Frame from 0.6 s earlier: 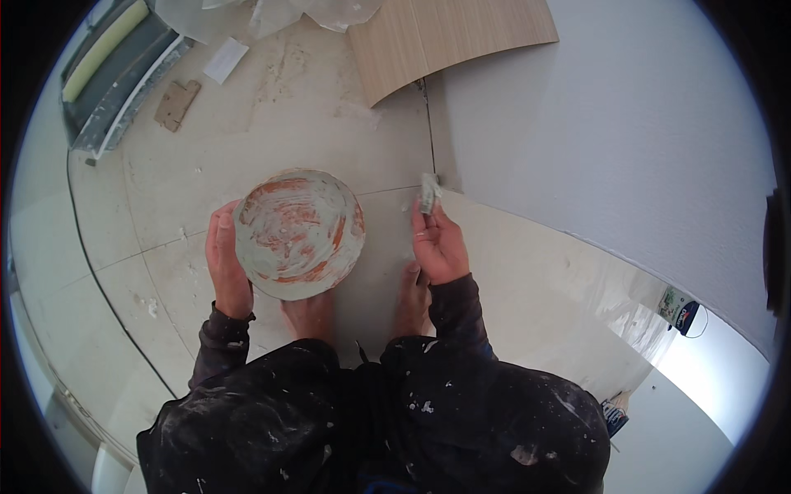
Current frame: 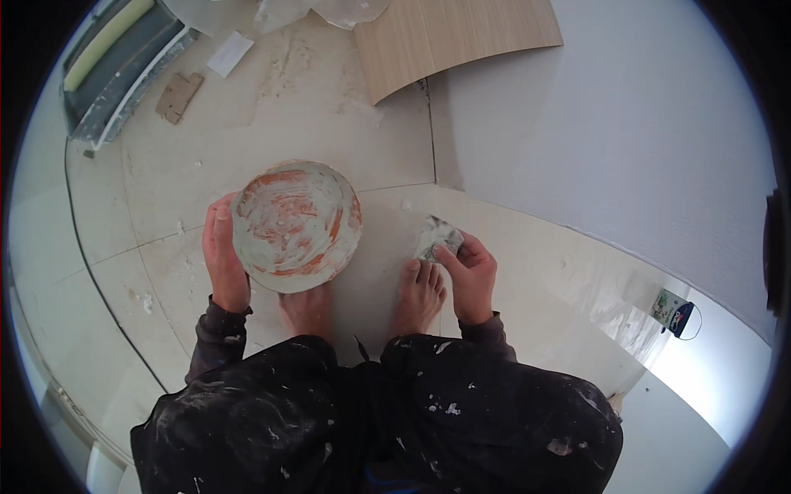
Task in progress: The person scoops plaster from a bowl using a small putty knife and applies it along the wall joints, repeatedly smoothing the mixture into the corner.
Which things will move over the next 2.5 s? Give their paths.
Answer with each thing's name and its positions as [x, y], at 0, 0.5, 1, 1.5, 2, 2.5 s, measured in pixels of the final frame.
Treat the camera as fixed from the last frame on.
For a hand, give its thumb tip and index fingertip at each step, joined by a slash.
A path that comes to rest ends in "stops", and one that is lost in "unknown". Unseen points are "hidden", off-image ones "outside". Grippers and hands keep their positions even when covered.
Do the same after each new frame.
small plaster-covered putty knife: [439, 238] [430, 217] [448, 186] [437, 220] [438, 184] [442, 217]
right hand: [439, 249]/[442, 233] [444, 223]/[436, 212] [456, 197]/[438, 185] [445, 230]/[433, 219] [442, 197]/[436, 181] [442, 234]/[433, 214]

